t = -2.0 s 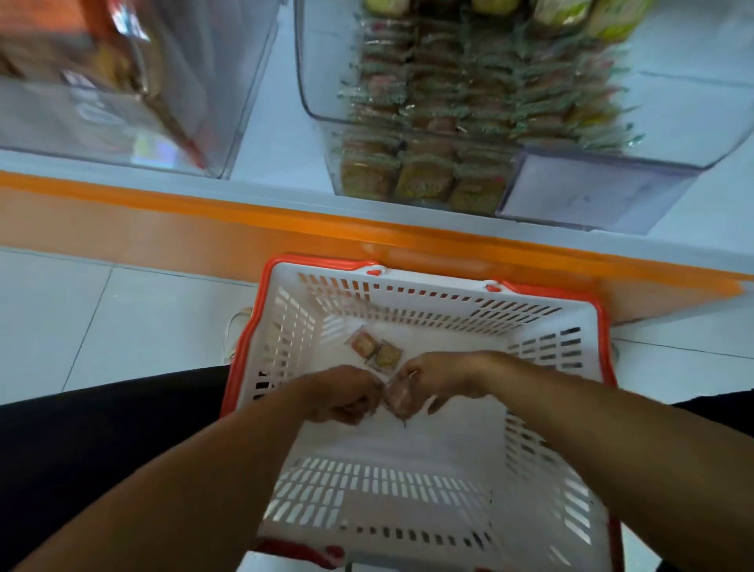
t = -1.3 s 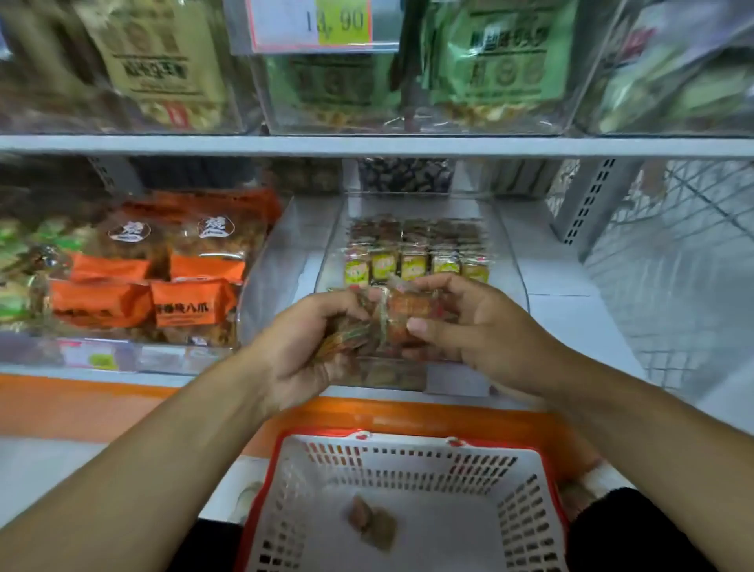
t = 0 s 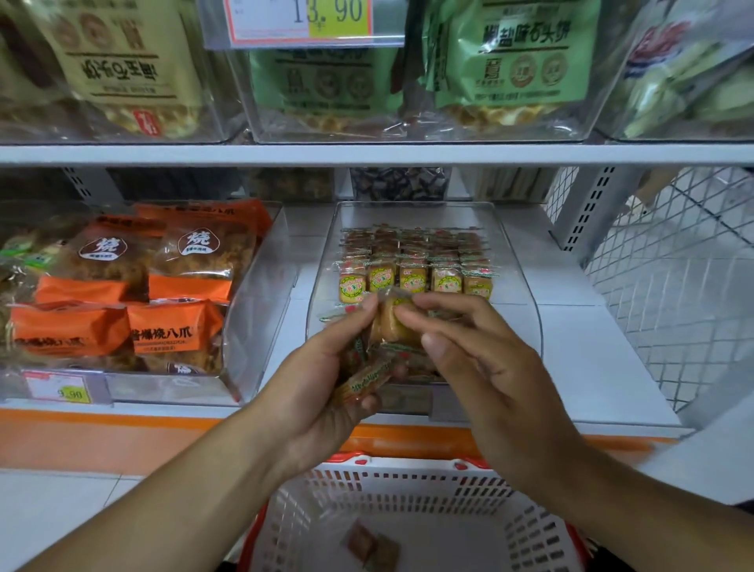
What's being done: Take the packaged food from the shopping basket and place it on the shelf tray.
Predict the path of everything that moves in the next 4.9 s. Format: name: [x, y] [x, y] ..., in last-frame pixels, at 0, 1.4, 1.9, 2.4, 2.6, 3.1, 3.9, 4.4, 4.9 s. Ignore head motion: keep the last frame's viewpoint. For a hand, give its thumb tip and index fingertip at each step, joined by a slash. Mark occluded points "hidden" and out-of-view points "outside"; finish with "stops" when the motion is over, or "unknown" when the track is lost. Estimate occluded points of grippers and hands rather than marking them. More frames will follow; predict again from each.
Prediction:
small yellow-label snack packet: [398, 321] [438, 342] [396, 345] [351, 280] [350, 282] [350, 289] [349, 299] stops
small yellow-label snack packet: hidden [400, 344] hidden hidden hidden [354, 355] [421, 328] [427, 350] [419, 328]
small yellow-label snack packet: [363, 380] [364, 390] [348, 382] [324, 359] [315, 348] [336, 350] [369, 352] [368, 320] [381, 316]
left hand: [385, 299]/[416, 308] [406, 315]/[431, 324] [376, 299]/[394, 316] [322, 282]/[326, 293] [292, 259]/[328, 289] [305, 251]/[364, 280] [375, 294]/[425, 324] [369, 303]/[364, 297] [363, 304]/[379, 299]
right hand: [422, 340]/[398, 311] [446, 355]/[430, 299] [413, 363]/[403, 315] [356, 295]/[361, 266] [356, 300]/[367, 264] [374, 344]/[363, 316] [420, 352]/[412, 308] [432, 352]/[417, 312] [427, 342]/[420, 297]

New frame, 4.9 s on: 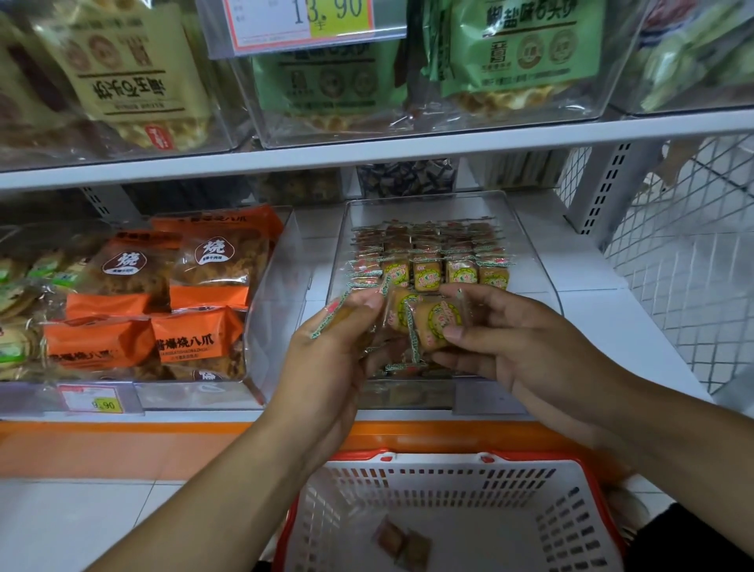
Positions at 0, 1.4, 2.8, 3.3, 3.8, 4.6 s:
small yellow-label snack packet: [437, 322] [399, 287] hidden [398, 298] stops
small yellow-label snack packet: [398, 313] [398, 328] [397, 286] [430, 271] [428, 289] [425, 287]
left hand: [379, 302]/[395, 296] [383, 323]/[382, 297] [378, 289]/[375, 267] [399, 326]/[399, 300] [412, 337]/[400, 311] [436, 346]/[398, 305]
right hand: [446, 335]/[436, 291] [400, 291]/[400, 258] [410, 317]/[419, 287] [440, 280]/[430, 262] [434, 282]/[431, 268] [443, 290]/[418, 258]

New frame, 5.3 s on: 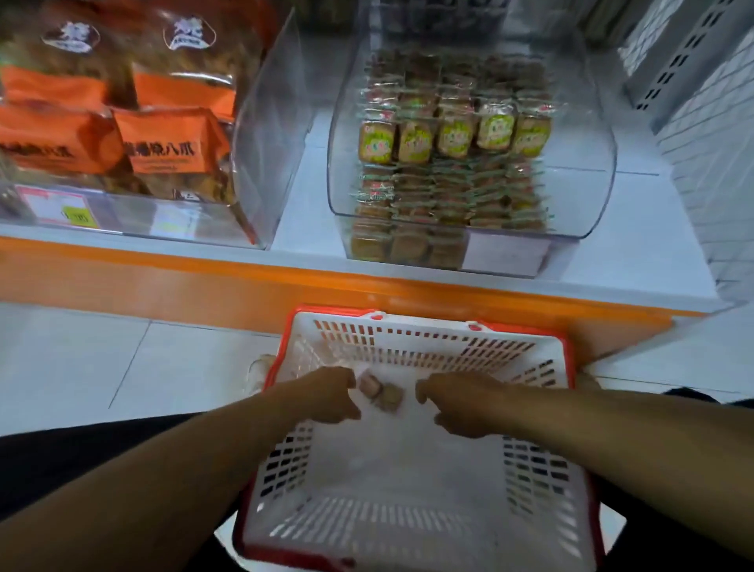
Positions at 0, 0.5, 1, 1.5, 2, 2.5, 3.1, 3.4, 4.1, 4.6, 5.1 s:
small yellow-label snack packet: [390, 397] [389, 394] [386, 410] [500, 382] [508, 95] [524, 67] [519, 95] [497, 124] stops
small yellow-label snack packet: [370, 386] [370, 385] [376, 412] [432, 341] [408, 121] [413, 126] [448, 127] [447, 152] [460, 140] [547, 110] [524, 136]
left hand: [361, 414]/[353, 385] [365, 409]/[357, 378] [374, 396]/[379, 410] [423, 353]/[412, 351] [429, 121]/[466, 127] [425, 114]/[424, 118] [472, 140]/[459, 119] [461, 170]/[463, 141] [451, 141]/[440, 121] [486, 188]/[476, 140] [488, 191]/[474, 146]
right hand: [432, 411]/[418, 394] [383, 397]/[403, 377] [370, 427]/[377, 424] [497, 393]/[465, 383] [498, 146]/[489, 71] [506, 105]/[492, 61] [518, 109]/[526, 64] [493, 145]/[496, 108] [456, 120]/[457, 107] [543, 118]/[547, 88] [555, 106]/[546, 94]

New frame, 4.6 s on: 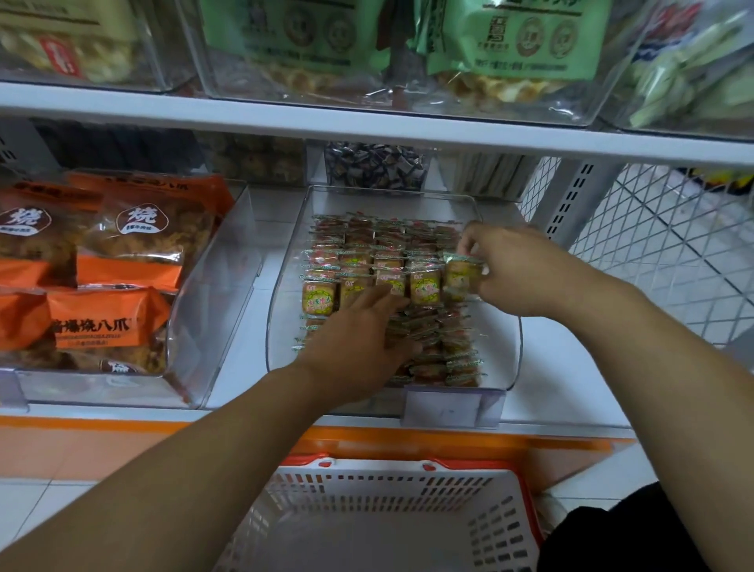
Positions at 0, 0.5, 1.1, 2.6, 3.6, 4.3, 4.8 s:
small yellow-label snack packet: [462, 275] [448, 290] [450, 293] hidden [455, 292] stops
left hand: [420, 341]/[408, 295] [422, 344]/[407, 298] [407, 350]/[386, 305] [400, 348]/[362, 294] [396, 351]/[364, 304] stops
right hand: [460, 281]/[459, 259] [468, 268]/[461, 258] [473, 272]/[458, 269] [456, 289]/[431, 263] [362, 297]/[354, 256] [386, 296]/[397, 263] [389, 292]/[393, 258]

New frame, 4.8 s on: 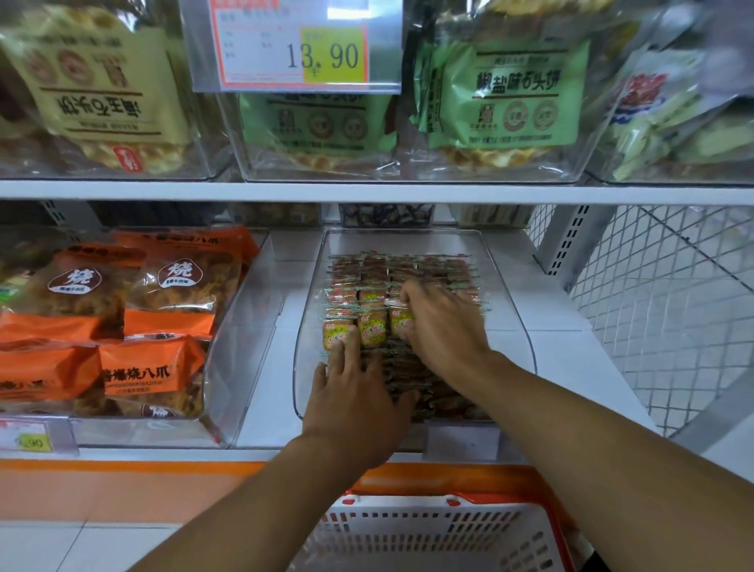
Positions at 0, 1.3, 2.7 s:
left hand: [412, 385]/[384, 339] [425, 379]/[407, 337] [476, 385]/[445, 340]
right hand: [405, 326]/[406, 294] [477, 304]/[452, 285] [471, 310]/[453, 300]

